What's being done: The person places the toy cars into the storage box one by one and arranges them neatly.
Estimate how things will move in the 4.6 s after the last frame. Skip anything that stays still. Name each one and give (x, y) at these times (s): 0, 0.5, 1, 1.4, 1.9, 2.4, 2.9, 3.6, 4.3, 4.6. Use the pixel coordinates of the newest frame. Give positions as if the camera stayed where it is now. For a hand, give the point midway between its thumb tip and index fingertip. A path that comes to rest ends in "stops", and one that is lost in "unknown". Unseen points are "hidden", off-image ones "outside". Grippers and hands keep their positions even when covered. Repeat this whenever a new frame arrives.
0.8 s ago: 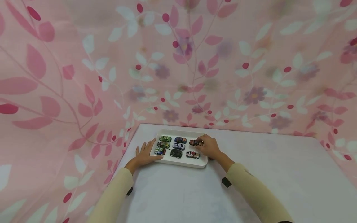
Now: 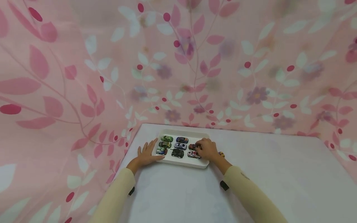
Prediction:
orange multicolored toy car: (221, 154) (221, 154) (221, 154) (221, 154) (221, 154) (221, 154) (221, 154) (224, 150) (227, 145) (218, 131)
right hand: (194, 147) (194, 147) (193, 146) (194, 142) (208, 134) (224, 141) (219, 145) (221, 155) (230, 150) (218, 136)

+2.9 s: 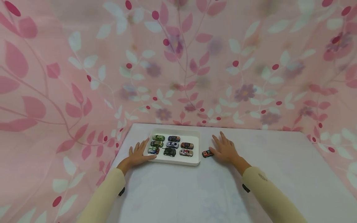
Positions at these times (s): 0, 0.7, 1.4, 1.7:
orange multicolored toy car: (208, 153) (213, 147) (217, 143) (209, 128)
right hand: (210, 142) (212, 152) (220, 147) (209, 133)

